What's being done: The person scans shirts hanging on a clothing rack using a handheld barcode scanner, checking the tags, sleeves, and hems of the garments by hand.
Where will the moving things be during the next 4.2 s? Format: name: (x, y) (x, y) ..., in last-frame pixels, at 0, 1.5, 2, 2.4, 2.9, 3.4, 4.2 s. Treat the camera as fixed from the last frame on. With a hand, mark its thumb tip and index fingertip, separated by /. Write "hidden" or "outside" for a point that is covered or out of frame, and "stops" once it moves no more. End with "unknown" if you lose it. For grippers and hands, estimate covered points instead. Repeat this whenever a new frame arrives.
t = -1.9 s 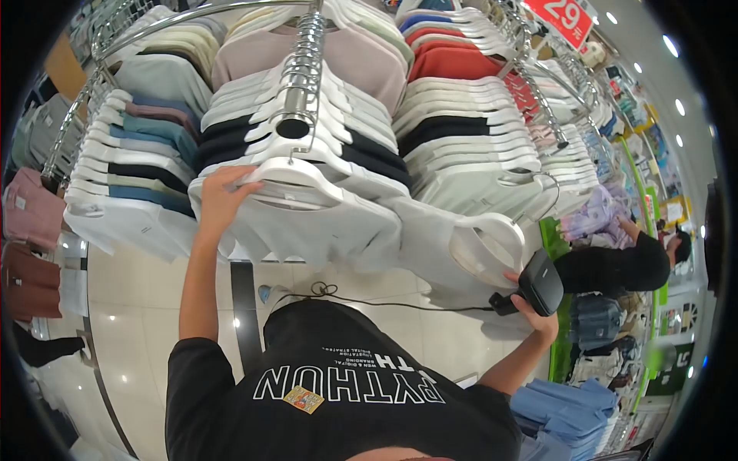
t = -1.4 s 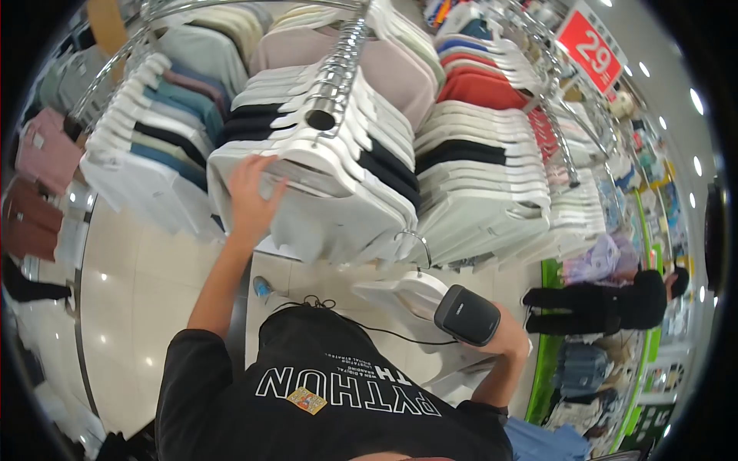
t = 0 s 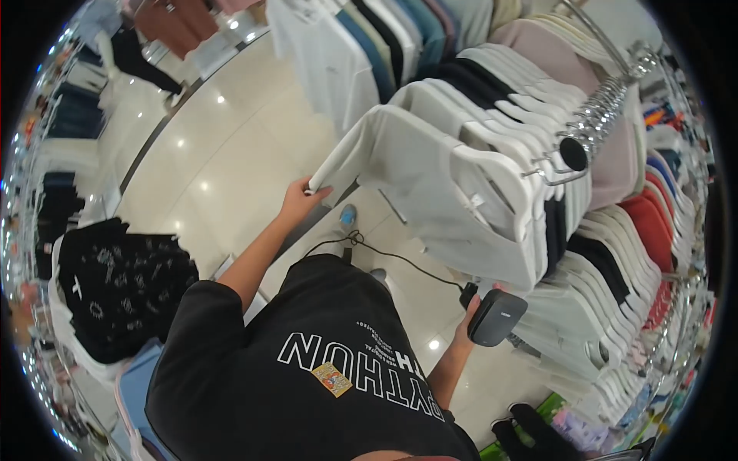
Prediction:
black handheld barcode scanner: (494, 315) (384, 194) (384, 189) (384, 191) (359, 173) (382, 153) (405, 152)
white shirt on hanger: (438, 202) (419, 159) (405, 147) (400, 145) (371, 122) (371, 107) (395, 124)
left hand: (329, 191)/(325, 186) (345, 184)/(349, 189) (333, 142)/(342, 157) (330, 132)/(345, 149) (315, 133)/(325, 149) (321, 122)/(330, 134) (332, 144)/(336, 150)
right hand: (476, 294)/(497, 287) (354, 195)/(368, 185) (357, 200)/(366, 186) (368, 213)/(369, 189) (331, 169)/(352, 147) (350, 166)/(365, 148) (380, 161)/(396, 142)

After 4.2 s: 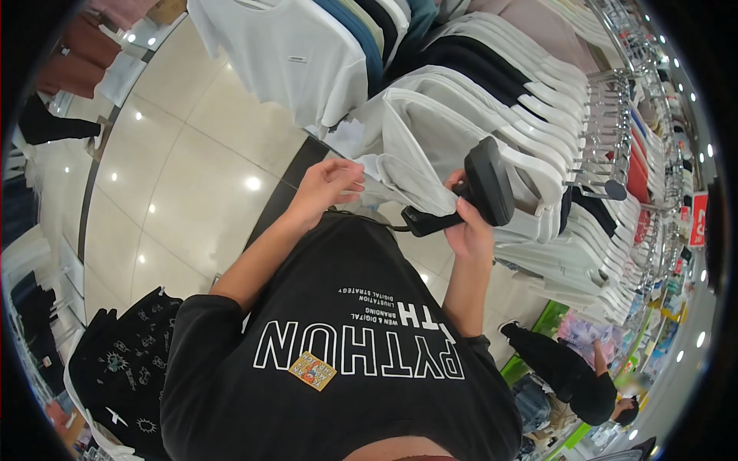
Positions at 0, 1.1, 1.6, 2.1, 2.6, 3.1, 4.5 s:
black handheld barcode scanner: (480, 189) (477, 234) (476, 225) (489, 237) (481, 252) (464, 265) (491, 262)
white shirt on hanger: (444, 144) (445, 163) (436, 155) (434, 161) (427, 166) stops
left hand: (358, 169)/(358, 172) (313, 154)/(335, 150) (319, 164)/(337, 163) (331, 172)/(351, 173) (328, 187)/(363, 182) (325, 193)/(347, 193) (340, 174)/(377, 181)
right hand: (459, 204)/(459, 172) (436, 241)/(458, 213) (469, 224)/(469, 202) (484, 240)/(483, 218) (475, 264)/(476, 237) (470, 260)/(468, 251) (471, 278)/(480, 251)

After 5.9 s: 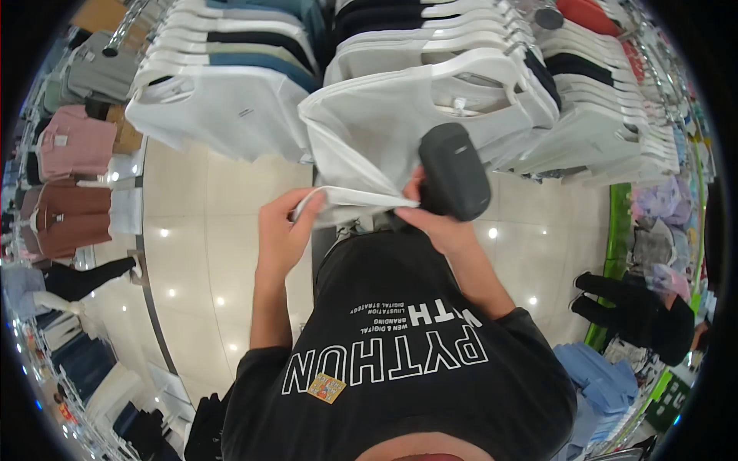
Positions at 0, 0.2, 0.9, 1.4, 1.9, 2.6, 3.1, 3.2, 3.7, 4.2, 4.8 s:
black handheld barcode scanner: (452, 174) (424, 183) (428, 199) (527, 206) (534, 173) (549, 187) (565, 196) (568, 195) (561, 201) (565, 211) (574, 218)
white shirt on hanger: (398, 133) (389, 125) (435, 126) (435, 126) (435, 126) (435, 126) (464, 130) (465, 132) (465, 128) (467, 137) (470, 139)
left hand: (319, 198)/(320, 197) (299, 209)/(297, 203) (243, 203)/(250, 209) (336, 195)/(334, 202) (416, 196)/(410, 202) (505, 214)/(498, 203) (519, 202)/(524, 188) (519, 199)/(525, 189) (535, 201)/(531, 198) (534, 224)/(536, 206) (540, 211)/(540, 206)
right hand: (402, 215)/(411, 176) (395, 197)/(403, 179) (411, 212)/(424, 183) (527, 196)/(523, 188) (522, 175)/(525, 164) (540, 196)/(535, 179) (560, 207)/(545, 181) (562, 206)/(550, 181) (545, 202)/(548, 193) (548, 213)/(551, 200) (558, 223)/(564, 205)

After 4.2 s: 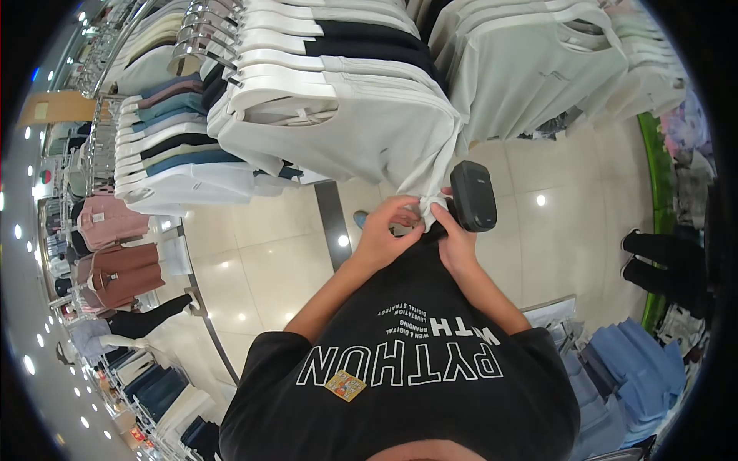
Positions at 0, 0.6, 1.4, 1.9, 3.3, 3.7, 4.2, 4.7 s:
black handheld barcode scanner: (472, 197) (489, 204) (451, 211) (428, 195) (476, 176) (474, 164) (473, 148) (489, 169)
left hand: (417, 228)/(416, 205) (417, 211)/(420, 204) (402, 193)/(407, 205) (373, 186)/(383, 196) (310, 186)/(323, 186) (322, 185)/(319, 177) (316, 182)/(306, 178) (333, 178)/(340, 169)
right hand: (434, 209)/(446, 188) (451, 220)/(465, 189) (402, 226)/(418, 206) (400, 219)/(402, 204) (459, 202)/(453, 163) (459, 197)/(448, 155) (466, 180)/(452, 138) (467, 201)/(459, 155)

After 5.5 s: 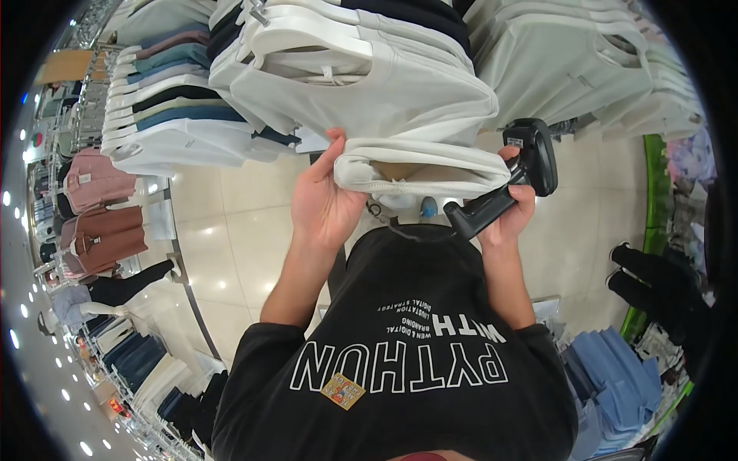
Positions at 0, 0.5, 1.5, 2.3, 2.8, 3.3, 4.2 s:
black handheld barcode scanner: (522, 166) (531, 158) (537, 154) (528, 139) (523, 131) (523, 136) (528, 134)
white shirt on hanger: (375, 106) (379, 102) (389, 87) (363, 74) (351, 73) (367, 82) (362, 88)
left hand: (334, 143)/(333, 133) (335, 142)/(338, 127) (338, 127)/(345, 104) (354, 116)/(349, 90) (376, 135)/(370, 115) (378, 144)/(394, 143) (378, 115)/(405, 120)
right hand: (516, 192)/(511, 147) (526, 186)/(511, 140) (527, 176)/(520, 132) (515, 154)/(509, 119) (503, 147)/(500, 113) (496, 147)/(496, 124) (526, 136)/(515, 118)

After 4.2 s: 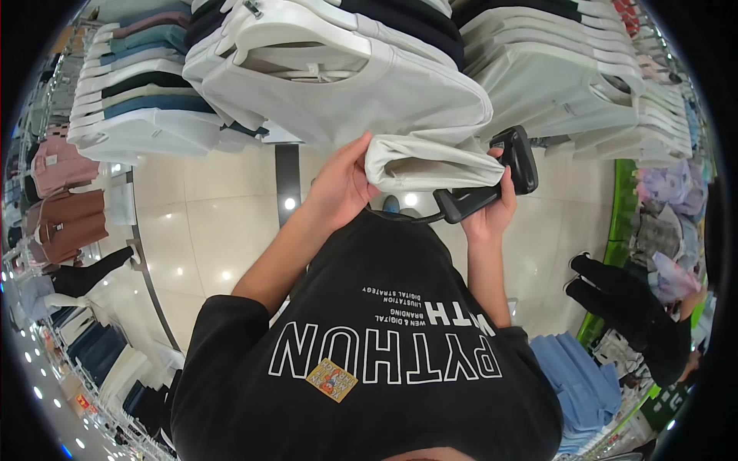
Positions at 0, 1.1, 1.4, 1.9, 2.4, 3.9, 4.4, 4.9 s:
black handheld barcode scanner: (511, 168) (493, 184) (459, 198) (453, 216) (477, 224) (295, 178) (149, 164) (325, 135)
white shirt on hanger: (352, 107) (353, 130) (331, 126) (314, 124) (269, 142) (164, 267) (108, 202) (256, 134)
left hand: (363, 134)/(390, 142) (390, 210)/(395, 204) (326, 175)/(312, 149) (236, 56)/(219, 38) (149, 63)/(126, 42) (143, 164)/(181, 120) (161, 127)/(179, 112) (263, 176)/(267, 173)
right hand: (508, 170)/(501, 151) (463, 189)/(481, 177) (440, 205)/(449, 196) (433, 218)/(436, 218) (456, 219)/(461, 212) (293, 221)/(256, 182) (133, 156)/(123, 102) (311, 155)/(297, 120)

